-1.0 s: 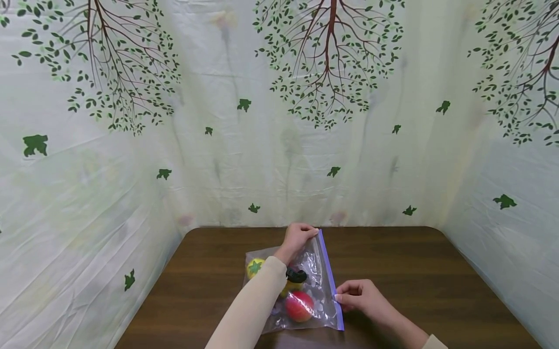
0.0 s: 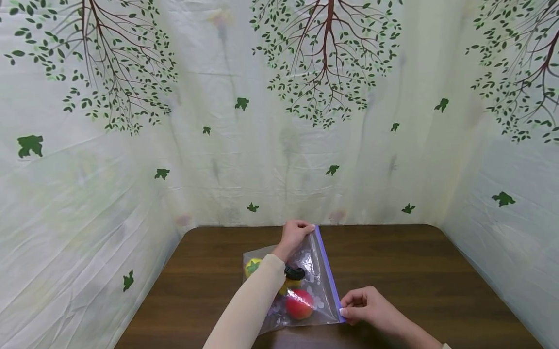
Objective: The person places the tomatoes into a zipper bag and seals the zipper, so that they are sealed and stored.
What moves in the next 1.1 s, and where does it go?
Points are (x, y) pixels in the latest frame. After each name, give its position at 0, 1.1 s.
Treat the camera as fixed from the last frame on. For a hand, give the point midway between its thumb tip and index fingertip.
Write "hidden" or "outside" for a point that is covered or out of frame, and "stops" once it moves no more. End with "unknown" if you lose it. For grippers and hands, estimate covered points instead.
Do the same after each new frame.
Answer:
clear zipper bag of tomatoes with a purple seal: (295, 281) (324, 287)
left hand: (306, 228) (334, 227)
right hand: (333, 311) (373, 315)

